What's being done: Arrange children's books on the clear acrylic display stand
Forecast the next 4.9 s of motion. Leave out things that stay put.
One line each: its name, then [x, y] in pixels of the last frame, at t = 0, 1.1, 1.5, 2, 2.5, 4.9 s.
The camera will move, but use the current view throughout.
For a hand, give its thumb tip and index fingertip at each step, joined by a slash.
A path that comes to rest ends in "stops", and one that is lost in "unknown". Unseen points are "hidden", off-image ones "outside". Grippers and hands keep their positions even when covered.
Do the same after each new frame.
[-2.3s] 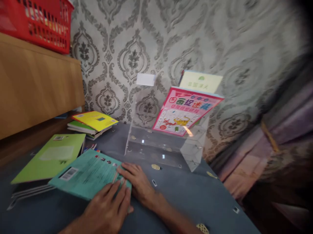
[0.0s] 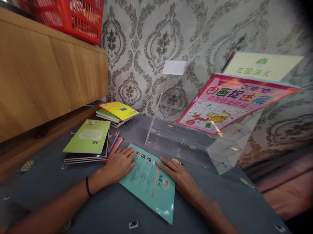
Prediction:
left hand: [134, 163]/[136, 154] [126, 170]/[133, 162] [122, 166]/[125, 163] [131, 147]/[133, 148] [129, 156]/[133, 152] [203, 102]/[206, 95]
right hand: [168, 174]/[155, 163] [130, 153]/[124, 148] [128, 155]/[123, 148] [114, 177]/[108, 170] [118, 204]/[112, 186] [235, 114]/[240, 110]

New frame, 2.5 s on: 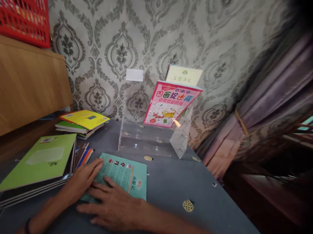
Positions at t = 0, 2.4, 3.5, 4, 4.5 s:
left hand: [99, 167]/[105, 161] [156, 103]/[158, 98] [119, 218]/[121, 186] [91, 184]/[93, 170] [42, 164]/[35, 156]
right hand: [87, 227]/[78, 209] [178, 110]/[180, 107] [132, 172]/[127, 168] stops

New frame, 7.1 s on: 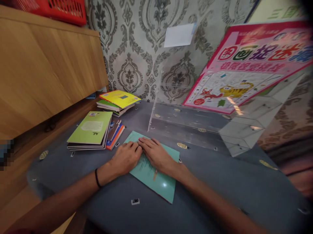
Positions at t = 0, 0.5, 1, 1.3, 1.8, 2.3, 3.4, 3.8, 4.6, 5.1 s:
left hand: [137, 151]/[138, 151] [134, 152]/[135, 151] [126, 158]/[129, 151] [122, 163]/[126, 156] [122, 162]/[125, 157] [124, 158]/[125, 159] [137, 146]/[142, 141] [138, 146]/[142, 141] [139, 147]/[143, 143] [142, 186]/[153, 162]
right hand: [144, 150]/[136, 144] [135, 140]/[130, 135] [133, 141]/[128, 135] [127, 151]/[122, 147] [127, 156]/[120, 151] [126, 155]/[127, 141] [161, 167]/[157, 154] [162, 166]/[159, 155] [168, 212]/[162, 188] [168, 196]/[164, 183]

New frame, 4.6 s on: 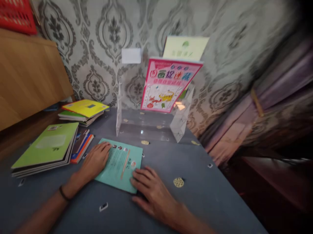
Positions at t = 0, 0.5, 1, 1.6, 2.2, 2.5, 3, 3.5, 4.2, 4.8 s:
teal Journey to the West book: [117, 164] [115, 163] [114, 159] [114, 147] [116, 146] [119, 156] [121, 160] [121, 160] [124, 151] [114, 153]
left hand: [108, 151]/[112, 147] [113, 187]/[121, 161] [115, 177]/[117, 168] [103, 151]/[103, 154] [107, 154]/[106, 154] [116, 173]/[114, 172] [106, 196]/[112, 179] [110, 191]/[113, 180] [105, 167]/[118, 162] [97, 144]/[101, 144]
right hand: [132, 198]/[128, 181] [134, 186]/[130, 177] [132, 187]/[128, 171] [130, 144]/[129, 148] [136, 144]/[133, 145] [130, 169]/[127, 161] [118, 205]/[114, 184] [138, 191]/[131, 174] [144, 159]/[151, 142] [138, 138]/[140, 129]

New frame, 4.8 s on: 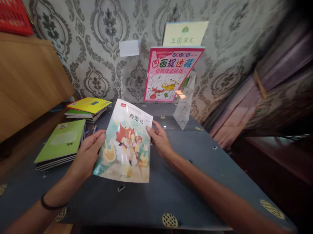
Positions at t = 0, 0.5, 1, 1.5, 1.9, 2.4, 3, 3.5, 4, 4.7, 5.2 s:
teal Journey to the West book: [126, 143] [133, 160] [134, 161] [134, 161] [134, 161] [134, 161] [131, 165] [131, 161] [143, 149] [182, 56] [179, 48]
left hand: [110, 135]/[113, 136] [114, 151]/[110, 156] [119, 147]/[120, 143] [119, 145]/[120, 140] [125, 147]/[127, 141] [155, 179]/[156, 160] [121, 157]/[116, 145] [123, 150]/[118, 144] [132, 138]/[128, 128] [154, 41]/[155, 55] [161, 34]/[156, 48]
right hand: [146, 128]/[147, 120] [141, 143]/[142, 134] [110, 154]/[112, 136] [132, 146]/[130, 136] [144, 138]/[138, 132] [142, 140]/[137, 133] [141, 162]/[142, 145] [142, 168]/[143, 148] [159, 145]/[148, 143] [202, 63]/[194, 70] [190, 57]/[186, 61]

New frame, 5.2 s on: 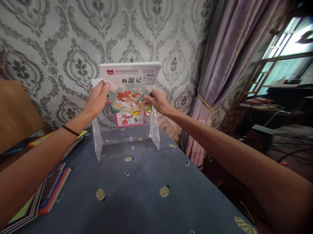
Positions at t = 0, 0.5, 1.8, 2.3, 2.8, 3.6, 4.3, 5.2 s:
teal Journey to the West book: [129, 90] [131, 100] [131, 108] [133, 108] stops
yellow book: [46, 138] [46, 138] [46, 138] [46, 138] [46, 138] [57, 139] [56, 141] [54, 191]
left hand: [111, 83]/[111, 90] [116, 91]/[116, 97] [120, 107]/[116, 106] unknown

